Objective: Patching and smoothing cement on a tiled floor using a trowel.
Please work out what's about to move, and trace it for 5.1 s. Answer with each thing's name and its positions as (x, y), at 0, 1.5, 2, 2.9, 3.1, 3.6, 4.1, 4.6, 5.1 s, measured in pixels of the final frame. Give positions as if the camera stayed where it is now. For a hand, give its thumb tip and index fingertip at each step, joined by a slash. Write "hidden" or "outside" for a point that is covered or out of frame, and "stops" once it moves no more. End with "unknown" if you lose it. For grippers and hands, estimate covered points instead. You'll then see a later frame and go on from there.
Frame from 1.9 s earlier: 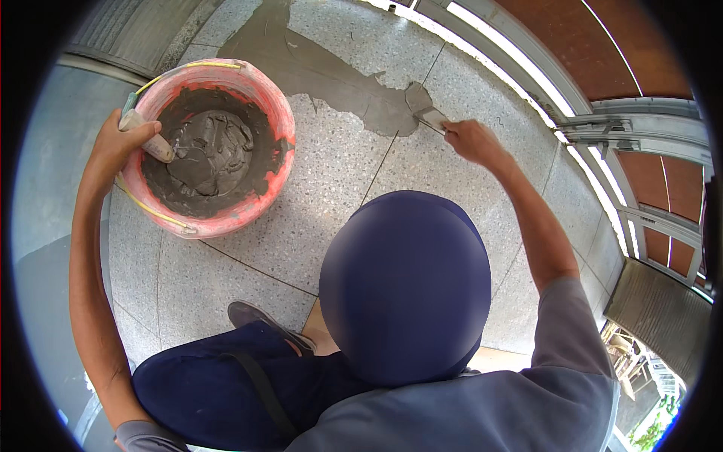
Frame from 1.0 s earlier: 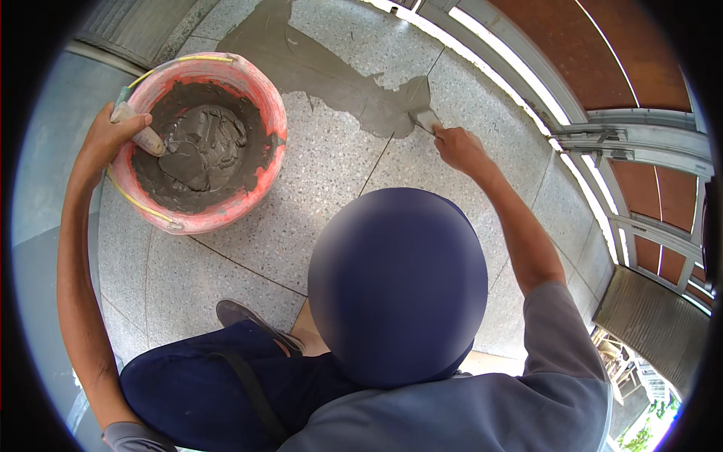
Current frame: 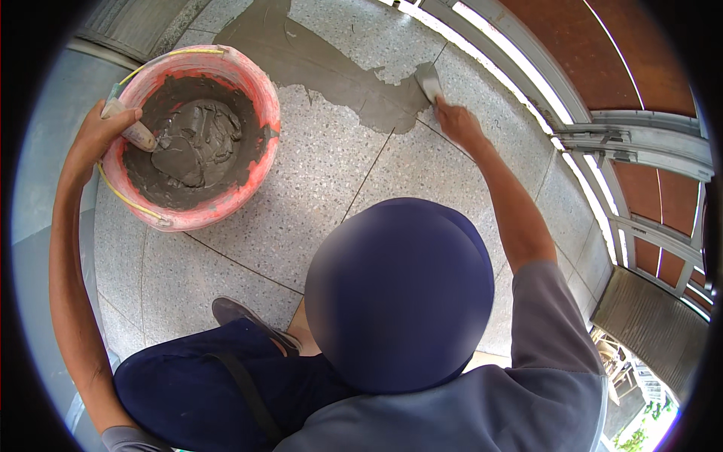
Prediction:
metal putty knife with dark handle: (433, 90) (439, 69) (424, 111) (225, 125) (205, 119) (206, 118) (278, 99) (443, 74) (439, 81)
left hand: (135, 110)/(128, 109) (146, 100)/(137, 96) (137, 103)/(129, 99) (156, 98)/(146, 85) (152, 104)/(133, 89) (153, 102)/(140, 89) (147, 102)/(126, 90) (143, 105)/(129, 98) (135, 110)/(122, 105)
right hand: (438, 111)/(436, 104) (442, 88)/(445, 91) (433, 128)/(432, 128) (252, 135)/(256, 133) (233, 126)/(240, 126) (220, 131)/(225, 129) (300, 102)/(294, 104) (446, 86)/(447, 73) (441, 99)/(441, 99)

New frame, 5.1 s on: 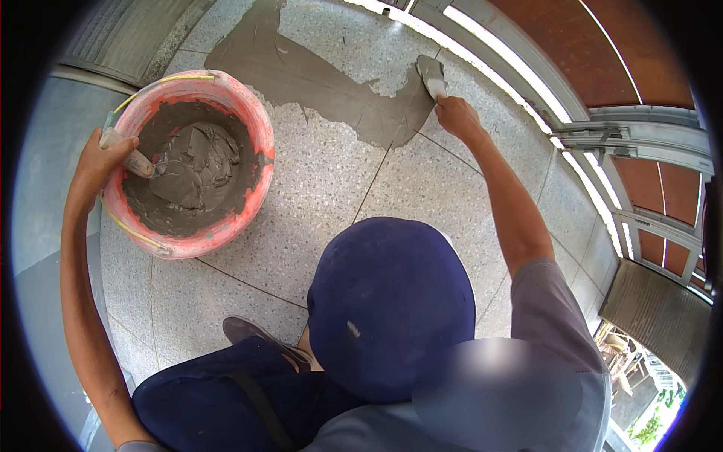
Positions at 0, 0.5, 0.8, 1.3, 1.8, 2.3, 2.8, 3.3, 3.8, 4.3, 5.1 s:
metal putty knife with dark handle: (436, 88) (450, 72) (448, 65) (445, 83) (438, 81) (443, 56) (451, 52) (465, 58) (448, 76) (435, 74) (443, 48)
right hand: (440, 106)/(440, 106) (461, 79)/(464, 90) (453, 77)/(449, 74) (459, 94)/(465, 99) (443, 85)/(452, 92) (448, 70)/(448, 63) (455, 60)/(460, 69) (462, 68)/(462, 65) (456, 84)/(454, 86) (447, 84)/(451, 87) (447, 57)/(452, 64)

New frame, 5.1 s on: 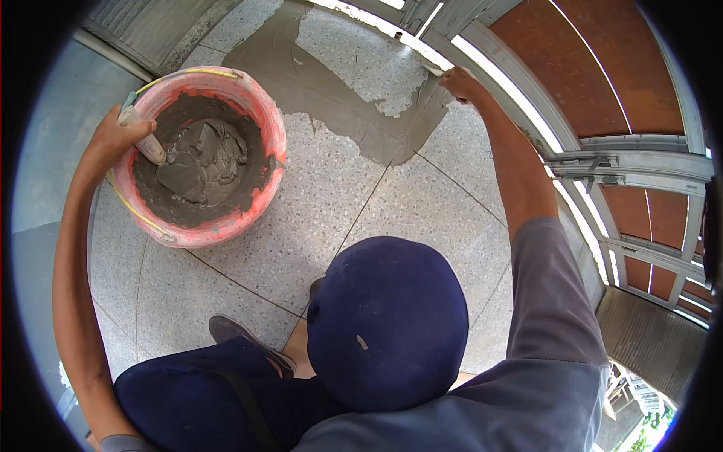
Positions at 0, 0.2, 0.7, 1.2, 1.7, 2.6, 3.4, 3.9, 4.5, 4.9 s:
metal putty knife with dark handle: (436, 72) (413, 125) (435, 94) (436, 78) (435, 76) (406, 128) (419, 122) (435, 76) (415, 103) (435, 101)
left hand: (148, 123)/(137, 119) (136, 130)/(125, 128) (139, 128)/(129, 125) (141, 131)/(129, 127) (139, 130)/(129, 127) (131, 130)/(123, 127) (132, 131)/(121, 128) (142, 126)/(133, 122) (129, 136)/(122, 138) (137, 126)/(127, 126)
right hand: (439, 82)/(443, 88) (424, 128)/(425, 130) (436, 111)/(436, 109) (442, 84)/(445, 88) (438, 84)/(442, 85) (407, 146)/(407, 147) (423, 130)/(423, 126) (433, 90)/(434, 93) (418, 119)/(420, 123) (435, 108)/(437, 112)

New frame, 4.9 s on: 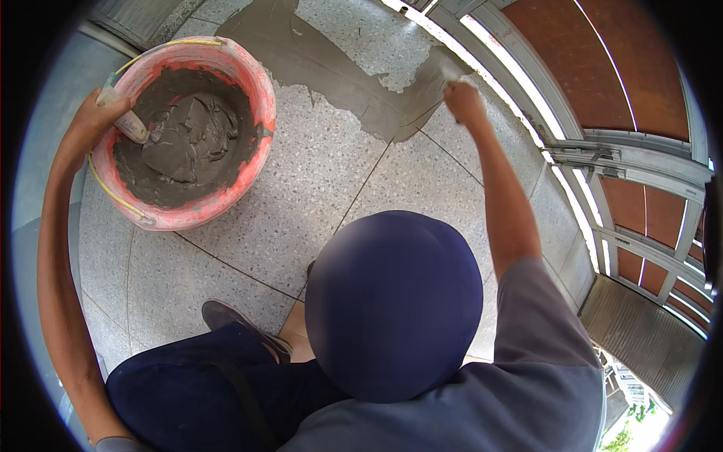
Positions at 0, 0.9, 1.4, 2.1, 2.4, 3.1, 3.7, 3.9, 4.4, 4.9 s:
metal putty knife with dark handle: (448, 80) (402, 149) (439, 82) (438, 96) (459, 68) (447, 58) (387, 163) (419, 131) (421, 153) (412, 157)
right hand: (449, 88)/(450, 92) (406, 166)/(406, 154) (443, 96)/(448, 110) (419, 108)/(422, 110) (456, 81)/(463, 83) (444, 67)/(447, 72) (392, 194)/(397, 174) (414, 158)/(423, 139) (417, 177)/(423, 168) (414, 173)/(420, 167)

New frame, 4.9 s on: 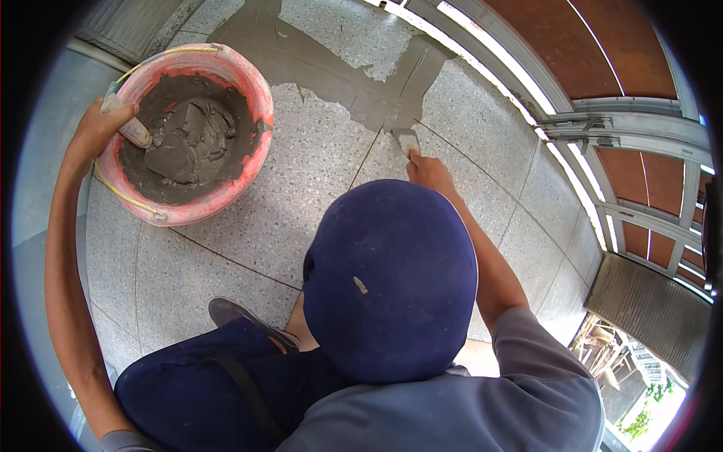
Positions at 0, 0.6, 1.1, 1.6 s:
metal putty knife with dark handle: (408, 144) (408, 107) (382, 124) (218, 112)
left hand: (132, 104)/(122, 104) (139, 99)/(129, 103) (157, 90)/(149, 84) (158, 88)/(152, 77)
right hand: (411, 159)/(417, 152) (405, 125)/(410, 117) (391, 144)/(390, 134) (238, 122)/(241, 124)

